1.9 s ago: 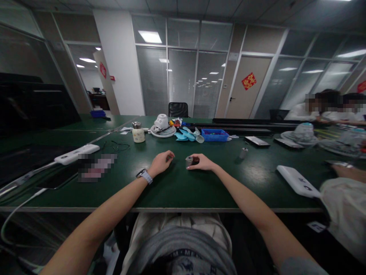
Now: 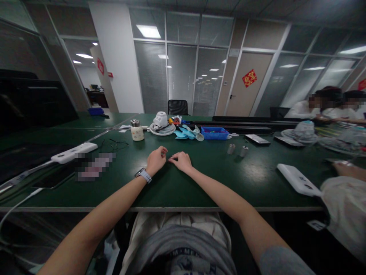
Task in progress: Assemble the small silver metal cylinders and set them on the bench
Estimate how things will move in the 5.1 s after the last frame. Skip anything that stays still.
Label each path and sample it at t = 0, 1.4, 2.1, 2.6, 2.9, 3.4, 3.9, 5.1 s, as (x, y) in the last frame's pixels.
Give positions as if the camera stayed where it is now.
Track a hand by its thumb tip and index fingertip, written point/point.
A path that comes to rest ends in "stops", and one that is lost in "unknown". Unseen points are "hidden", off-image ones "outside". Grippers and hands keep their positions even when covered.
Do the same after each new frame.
small silver metal cylinder: (244, 152) hidden hidden (251, 152) (241, 138) (178, 157) (177, 159) (180, 158)
small dark metal insert: (169, 160) (231, 143) stops
small dark metal insert: (245, 147) hidden hidden hidden hidden hidden (175, 157) (171, 160)
left hand: (164, 156)/(167, 152) (166, 155)/(169, 153) (166, 156)/(169, 153) (166, 156)/(169, 154) (167, 156)/(169, 154) (177, 159)/(174, 151) (180, 163)/(175, 149) (171, 158)/(169, 156)
right hand: (168, 159)/(169, 159) (232, 142)/(233, 144) (243, 150)/(252, 147) (248, 151)/(253, 149) (237, 137)/(240, 131) (179, 162)/(173, 155) (174, 168)/(171, 150) (177, 164)/(180, 158)

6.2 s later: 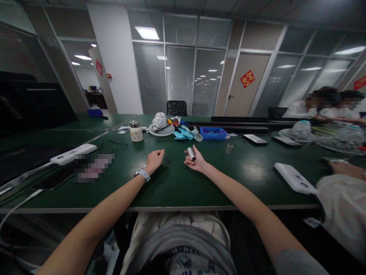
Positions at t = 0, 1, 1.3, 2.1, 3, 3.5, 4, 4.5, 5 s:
right hand: (193, 146)/(186, 152) (191, 147)/(182, 152) (189, 148)/(183, 152) (190, 148)/(183, 153) (192, 147)/(185, 154) (190, 149)/(184, 153) (190, 148)/(183, 152) (186, 151)/(183, 152) (187, 149)/(182, 152)

